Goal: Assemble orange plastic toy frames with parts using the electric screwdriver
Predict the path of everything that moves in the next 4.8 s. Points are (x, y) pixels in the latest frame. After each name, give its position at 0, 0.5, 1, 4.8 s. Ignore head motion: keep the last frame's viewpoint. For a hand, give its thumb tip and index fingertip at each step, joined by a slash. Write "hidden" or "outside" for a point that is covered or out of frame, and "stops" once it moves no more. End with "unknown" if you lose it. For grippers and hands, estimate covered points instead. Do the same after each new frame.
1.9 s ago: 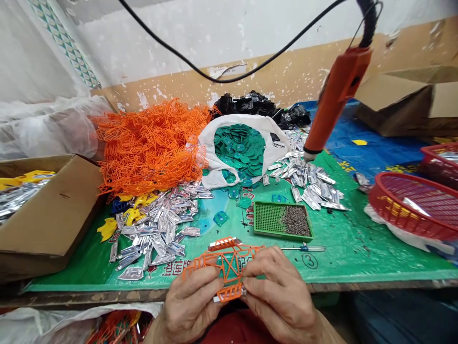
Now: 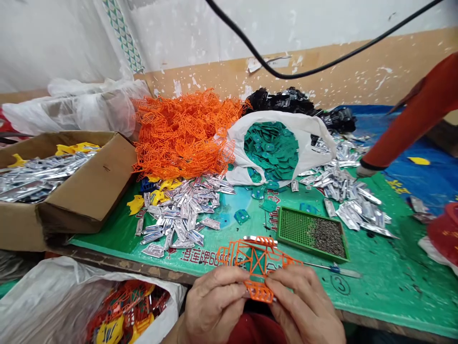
orange electric screwdriver: (415, 115) (415, 115) (415, 115) (405, 191)
right hand: (273, 291)/(265, 285) (272, 291)/(263, 287) (274, 290)/(264, 289) (317, 200)/(336, 201)

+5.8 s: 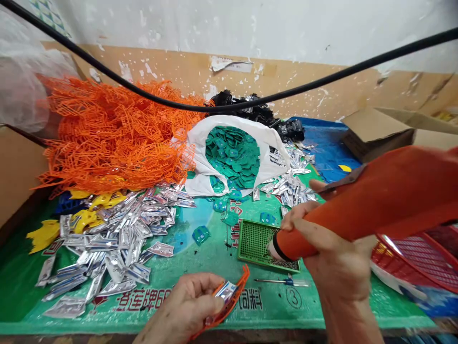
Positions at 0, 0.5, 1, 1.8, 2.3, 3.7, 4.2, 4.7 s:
orange plastic toy frame with silver side panels: (229, 299) (228, 301) (226, 305) (227, 307) (230, 307) hidden (219, 274) (227, 283)
orange electric screwdriver: (372, 205) (336, 238) (332, 232) (349, 270) (369, 289) (344, 221) (341, 225) (381, 210)
left hand: (230, 305)/(232, 305) (232, 303)/(235, 307) (234, 306)/(235, 309) (233, 308)/(237, 307) (238, 310)/(239, 309) unknown
right hand: (295, 213)/(310, 212) (276, 254)/(292, 213) (266, 251)/(283, 203) (244, 276)/(257, 243) (269, 284)/(295, 220) (275, 230)/(281, 231) (270, 231)/(282, 233) (299, 224)/(309, 204)

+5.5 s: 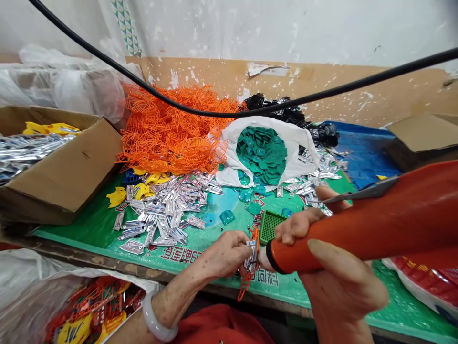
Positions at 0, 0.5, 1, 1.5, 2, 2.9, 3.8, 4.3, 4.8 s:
orange plastic toy frame with silver side panels: (250, 261) (250, 261) (252, 263) (251, 262) (245, 263) (206, 278) (137, 258) (139, 247) (159, 253)
orange electric screwdriver: (376, 225) (366, 224) (379, 221) (393, 218) (408, 216) hidden hidden hidden (400, 148)
yellow plastic toy hood with blue stripes: hidden hidden hidden hidden hidden hidden hidden (143, 171) (156, 249)
left hand: (250, 251)/(253, 256) (253, 250)/(254, 256) (258, 252)/(254, 261) (253, 248)/(253, 257) (251, 254)/(246, 256) (198, 247)/(215, 258) (121, 251)/(130, 234) (111, 244)/(126, 224) (140, 229)/(162, 225)
right hand: (311, 235)/(322, 206) (294, 236)/(312, 202) unknown

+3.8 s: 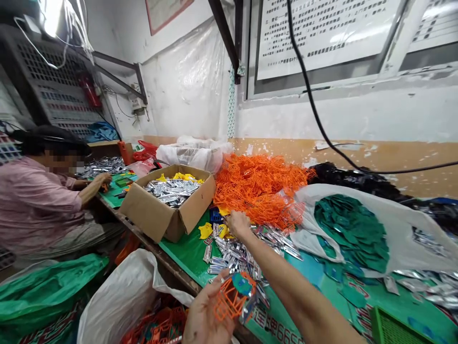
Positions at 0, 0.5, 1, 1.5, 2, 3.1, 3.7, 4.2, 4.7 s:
orange plastic toy frame with silver side panels: (235, 296) (239, 284) (264, 299) (269, 283) (283, 293) (318, 321) (316, 321) outside outside
yellow plastic toy hood with blue stripes: hidden (234, 213) (268, 292) (275, 282) (307, 299) outside outside (339, 335) (324, 327)
left hand: (224, 281)/(229, 267) (222, 270)/(227, 256) (250, 265)/(264, 270) (284, 302)/(270, 263) (279, 322)/(299, 285) outside/(364, 343) outside outside (323, 320)/(330, 334)
right hand: (228, 219)/(232, 214) (234, 214)/(236, 211) (271, 289)/(255, 277) (271, 294)/(266, 266) (307, 316)/(297, 283) outside/(355, 318) outside/(355, 318) outside/(335, 307) (329, 343)/(314, 306)

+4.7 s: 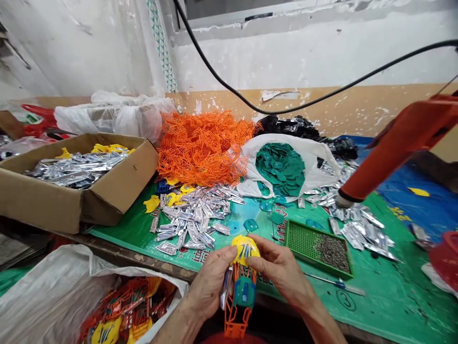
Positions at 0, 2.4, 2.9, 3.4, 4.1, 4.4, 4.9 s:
orange plastic toy frame with silver side panels: (239, 296) hidden hidden (280, 274) (277, 278) stops
orange electric screwdriver: (395, 148) (355, 168) (353, 172) (354, 169) (330, 179) (324, 177) (323, 177)
yellow plastic toy hood with blue stripes: (245, 250) hidden hidden (282, 254) stops
right hand: (246, 260)/(241, 238) (317, 223)/(323, 222) (314, 226)/(323, 226) (328, 219)/(343, 192) (326, 212)/(334, 187) (320, 213)/(328, 193) (314, 218)/(325, 199)

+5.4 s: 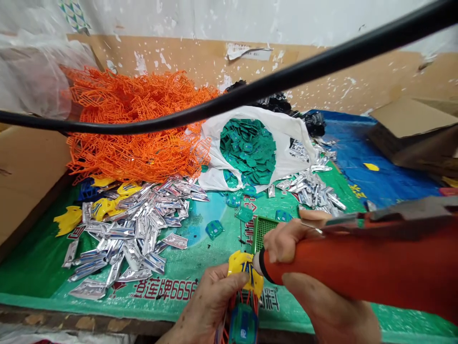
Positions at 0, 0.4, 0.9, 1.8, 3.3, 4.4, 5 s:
orange plastic toy frame with silver side panels: (241, 315) (238, 301) (241, 295) (238, 301) (239, 307) hidden hidden
orange electric screwdriver: (369, 258) (389, 226) (372, 230) (376, 227) (353, 269) (378, 235) (371, 233)
yellow plastic toy hood with blue stripes: (245, 270) (240, 262) (243, 262) (241, 260) (239, 261) hidden hidden
left hand: (253, 270)/(258, 277) (247, 266)/(247, 274) (252, 270)/(252, 275) (251, 267)/(250, 274) (249, 267)/(248, 267) unknown
right hand: (279, 261)/(298, 231) (304, 235)/(322, 204) (296, 241)/(308, 221) (297, 240)/(307, 219) (277, 267)/(293, 234) (297, 245)/(312, 220) (293, 244)/(302, 228)

